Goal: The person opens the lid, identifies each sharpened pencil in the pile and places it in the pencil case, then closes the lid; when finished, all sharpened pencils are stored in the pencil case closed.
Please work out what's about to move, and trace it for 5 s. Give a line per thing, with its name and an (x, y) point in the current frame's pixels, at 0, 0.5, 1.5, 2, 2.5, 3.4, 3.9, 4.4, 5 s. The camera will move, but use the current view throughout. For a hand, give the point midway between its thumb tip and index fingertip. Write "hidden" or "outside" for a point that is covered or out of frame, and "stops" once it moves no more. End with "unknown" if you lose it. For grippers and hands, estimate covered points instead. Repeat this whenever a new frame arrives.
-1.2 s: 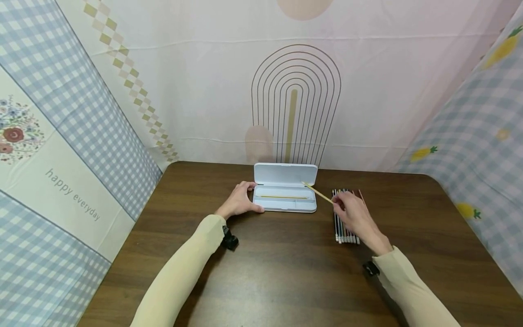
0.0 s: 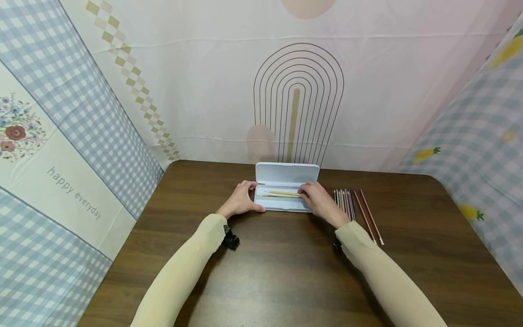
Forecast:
right hand: (302, 194) (295, 193) (292, 194) (293, 192) (308, 190) (349, 213) (357, 219) stops

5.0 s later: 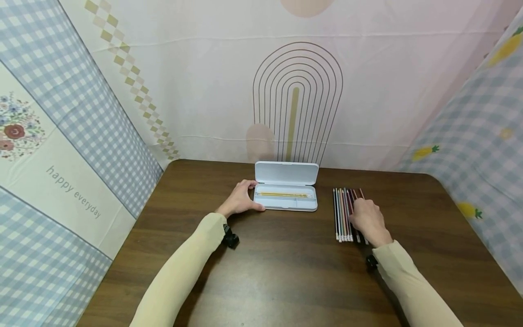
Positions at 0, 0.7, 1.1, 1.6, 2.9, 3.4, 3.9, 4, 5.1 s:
red pencil: (352, 213) (354, 210) (356, 204) (344, 199) (289, 191) (284, 190) stops
right hand: (356, 218) (356, 217) (360, 217) (350, 205) (301, 190) (293, 190) stops

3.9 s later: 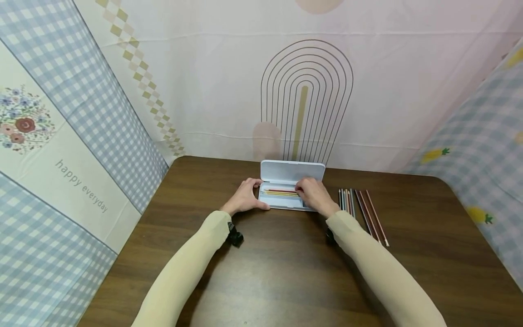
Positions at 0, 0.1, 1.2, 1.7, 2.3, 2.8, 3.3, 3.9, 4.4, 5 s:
right hand: (299, 191) (299, 191) (299, 190) (304, 188) (318, 194) (332, 203) (347, 216) (358, 220) stops

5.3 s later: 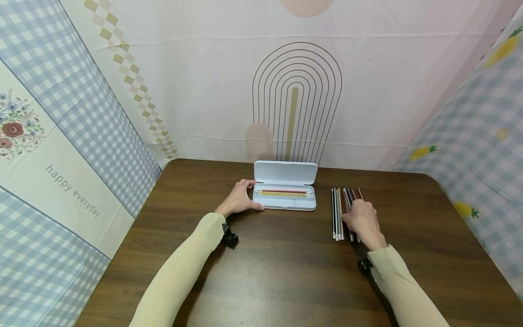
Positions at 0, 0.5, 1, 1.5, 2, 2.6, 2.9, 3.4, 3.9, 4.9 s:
pinkish-red pencil: (347, 212) (346, 206) (334, 204) (317, 197) (300, 191) (286, 189) stops
right hand: (349, 218) (350, 215) (339, 210) (323, 199) (306, 191) (293, 187) (291, 189) (292, 190) (293, 189) (308, 191)

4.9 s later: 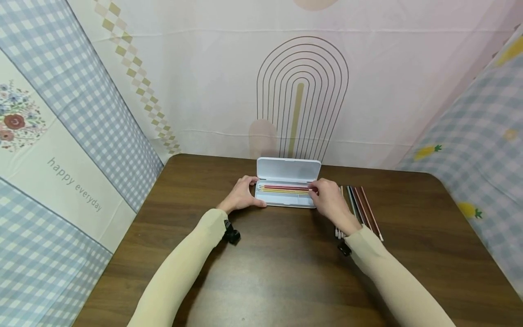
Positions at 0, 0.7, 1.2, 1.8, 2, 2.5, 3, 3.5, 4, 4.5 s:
green pencil: (343, 208) (343, 208) (344, 212) (346, 211) (347, 211) (348, 204) (336, 200) (303, 190) (285, 189) (283, 190)
right hand: (311, 189) (341, 209) (346, 216) (347, 217) (345, 218) (349, 215) (341, 207) (313, 192) (296, 189) (294, 190)

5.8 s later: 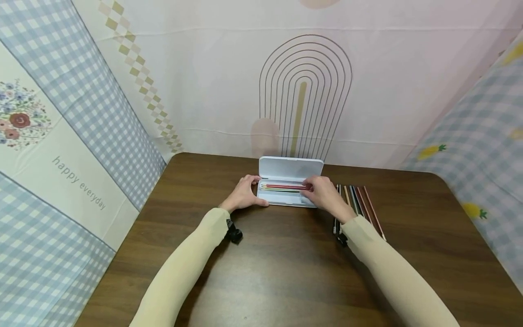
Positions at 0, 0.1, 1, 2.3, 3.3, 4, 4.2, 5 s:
dark blue pencil: (334, 222) (334, 222) (339, 210) (340, 210) (330, 198) (297, 187) (290, 185) (283, 186)
right hand: (303, 189) (306, 189) (338, 205) (339, 208) (331, 199) (303, 188) (298, 186) (290, 187)

